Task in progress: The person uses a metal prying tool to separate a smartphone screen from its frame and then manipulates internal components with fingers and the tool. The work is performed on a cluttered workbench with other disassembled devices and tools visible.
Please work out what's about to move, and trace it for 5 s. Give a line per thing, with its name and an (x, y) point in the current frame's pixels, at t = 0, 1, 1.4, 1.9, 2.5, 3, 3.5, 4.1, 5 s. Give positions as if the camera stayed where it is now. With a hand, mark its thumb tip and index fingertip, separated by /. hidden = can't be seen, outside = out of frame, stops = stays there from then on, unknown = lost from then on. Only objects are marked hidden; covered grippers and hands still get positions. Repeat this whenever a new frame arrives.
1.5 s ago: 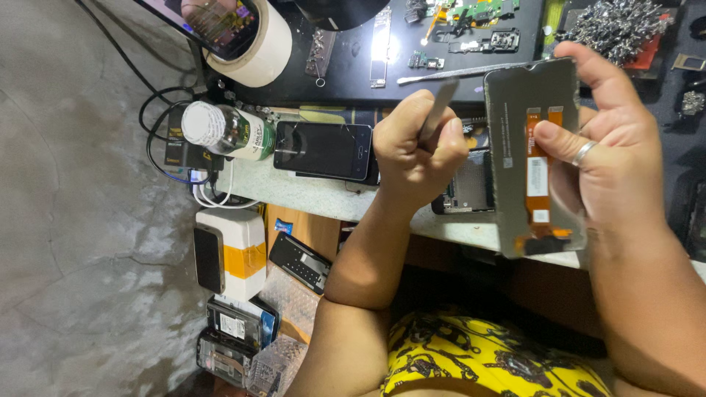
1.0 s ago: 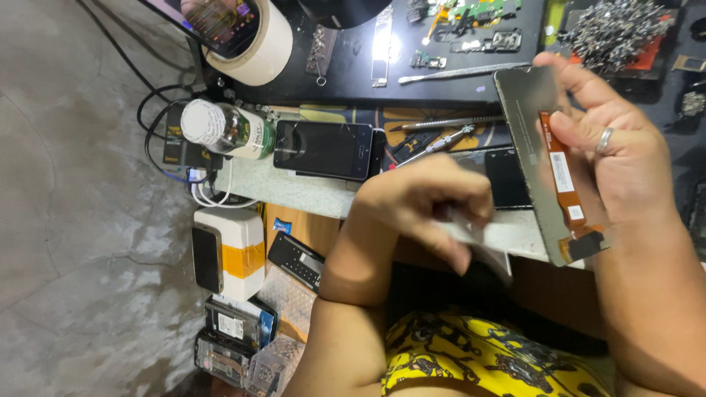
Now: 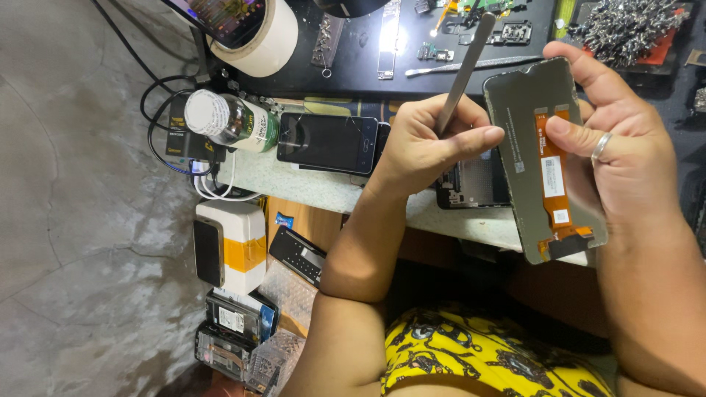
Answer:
phone screen panel with orange flex cable: (543, 160) (555, 149) (553, 152) (561, 136) (581, 122) (560, 131) (545, 143) (525, 156) (503, 156)
flat metal tweezer-like prying tool: (461, 82) (486, 100) (480, 98) (486, 95) (568, 108) (551, 86) (503, 86) (430, 151) (493, 137)
left hand: (490, 136)/(486, 135) (507, 153)/(500, 143) (504, 152)/(495, 148) (503, 132)/(506, 130) (521, 125)/(517, 111) (499, 114)/(486, 123) (474, 130)/(459, 126) (435, 188)/(433, 164) (464, 162)/(446, 158)
right hand: (555, 123)/(556, 54) (567, 110)/(575, 37) (558, 115)/(572, 38) (565, 108)/(622, 26) (581, 111)/(693, 40) (554, 129)/(657, 68) (554, 122)/(634, 60) (535, 128)/(563, 63) (506, 139)/(543, 73)

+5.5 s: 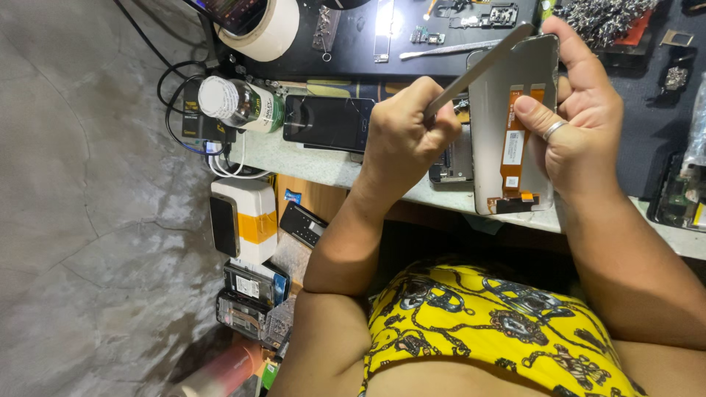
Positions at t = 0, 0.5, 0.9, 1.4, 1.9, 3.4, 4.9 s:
flat metal tweezer-like prying tool: (471, 75) (415, 63) (475, 87) (445, 66) (404, 60) (435, 62) (477, 70)
left hand: (458, 104)/(441, 119) (449, 101)/(454, 106) (472, 118)/(463, 119) (461, 109)/(435, 86) (429, 87)/(402, 78) (440, 92)/(439, 102) (452, 107)/(446, 107)
right hand: (519, 101)/(552, 28) (521, 99)/(553, 31) (524, 100)/(553, 34) (523, 104)/(553, 32) (521, 100)/(548, 33) (518, 106)/(548, 33) (510, 110)/(529, 41)

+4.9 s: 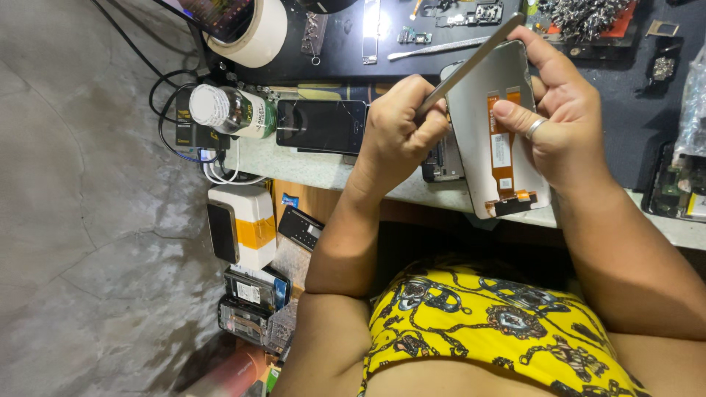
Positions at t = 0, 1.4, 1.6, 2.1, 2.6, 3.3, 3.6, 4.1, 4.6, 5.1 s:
phone screen panel with orange flex cable: (495, 130) (495, 133) (491, 130) (492, 127) (492, 124) (501, 120) (502, 121) (501, 126) (491, 130) (471, 84)
flat metal tweezer-like prying tool: (463, 72) (468, 83) (473, 77) (469, 74) (484, 62) (479, 54) (427, 55) (361, 128) (348, 127) (335, 126)
left hand: (440, 108)/(435, 108) (449, 112)/(435, 117) (451, 112)/(431, 119) (449, 102)/(444, 104) (456, 98)/(439, 103) (459, 82)/(443, 86) (426, 80)/(423, 99) (415, 136)/(392, 168) (415, 104)/(397, 133) (394, 109)/(388, 142)
right hand: (498, 110)/(513, 42) (494, 110)/(514, 36) (486, 113)/(513, 40) (493, 108)/(522, 40) (493, 105)/(529, 41) (503, 98)/(540, 23) (507, 102)/(536, 31) (500, 110)/(520, 33) (610, 48)/(523, 52) (540, 67)/(522, 42)

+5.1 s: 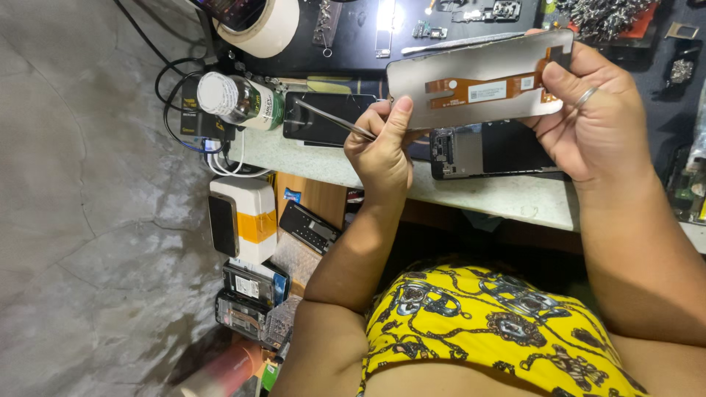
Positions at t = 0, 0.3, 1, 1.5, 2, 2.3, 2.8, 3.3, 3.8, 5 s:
phone screen panel with orange flex cable: (480, 82) (484, 84) (502, 114) (519, 121) (515, 126) (517, 131) (517, 130) (516, 131) (516, 134) (523, 118)
flat metal tweezer-like prying tool: (340, 121) (344, 133) (481, 154) (499, 177) (452, 141) (423, 129) (444, 123) (487, 153) (427, 126) (464, 183)
left hand: (400, 105)/(393, 139) (406, 111)/(396, 149) (465, 104)/(449, 111) (473, 121)/(455, 131) (461, 110)/(439, 127) (453, 105)/(418, 129) (460, 127)/(464, 116) (470, 113)/(456, 122) (437, 94)/(404, 124) (457, 161)/(436, 157)
right hand: (552, 66)/(534, 40) (545, 70)/(534, 59) (532, 86)/(542, 53) (533, 82)/(555, 55) (531, 82)/(547, 55) (529, 84)/(546, 55) (531, 85)/(547, 57) (526, 86)/(542, 57) (529, 88)/(542, 61) (546, 78)/(557, 53)

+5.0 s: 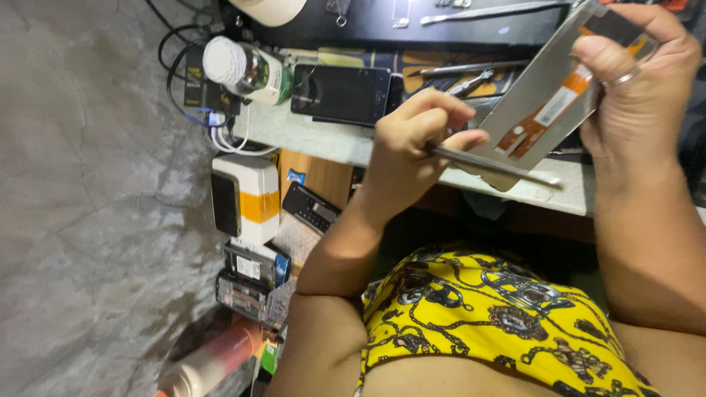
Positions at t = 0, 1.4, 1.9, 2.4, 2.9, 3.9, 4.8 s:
phone screen panel with orange flex cable: (552, 97) (569, 83) (576, 73) (573, 78) (572, 79) (563, 81) (690, 118)
flat metal tweezer-like prying tool: (485, 164) (531, 135) (557, 135) (500, 107) (517, 141) (438, 128) (490, 84)
left hand: (479, 141)/(456, 136) (504, 90)/(489, 92) (509, 87)/(497, 92) (462, 67)/(447, 83) (489, 95)/(475, 100) (467, 115)/(455, 120) (524, 123)/(526, 125)
right hand: (581, 53)/(596, 25) (606, 40)/(642, 12) (615, 39)/(644, 20) (616, 37)/(652, 14) (617, 44)/(653, 21) (631, 21)/(649, 9) outside/(702, 132)

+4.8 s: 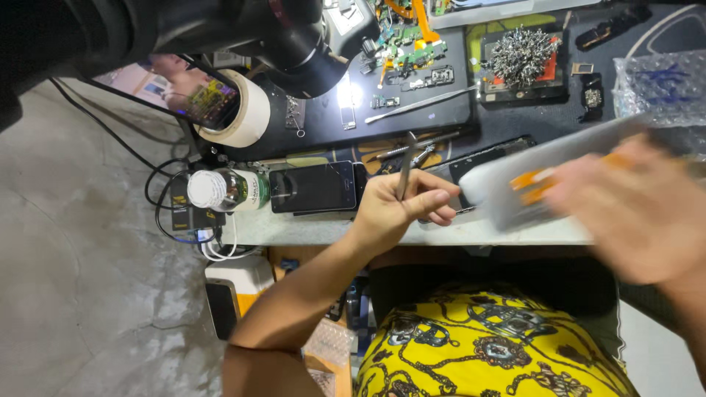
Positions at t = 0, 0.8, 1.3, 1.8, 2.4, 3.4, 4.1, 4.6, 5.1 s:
flat metal tweezer-like prying tool: (405, 171) (397, 239) (296, 240) (358, 241) (387, 231) (393, 259) (407, 132) hidden hidden
opened black phone frame: (474, 168) (474, 168) (452, 194) (472, 197) (467, 199) (463, 197) (463, 202) (459, 206) (454, 203)
left hand: (439, 196)/(443, 196) (429, 230)/(439, 242) (330, 235)/(364, 236) (395, 210)/(390, 195) (412, 210)/(406, 198) (427, 225)/(427, 214) (373, 163)/(370, 155) unknown

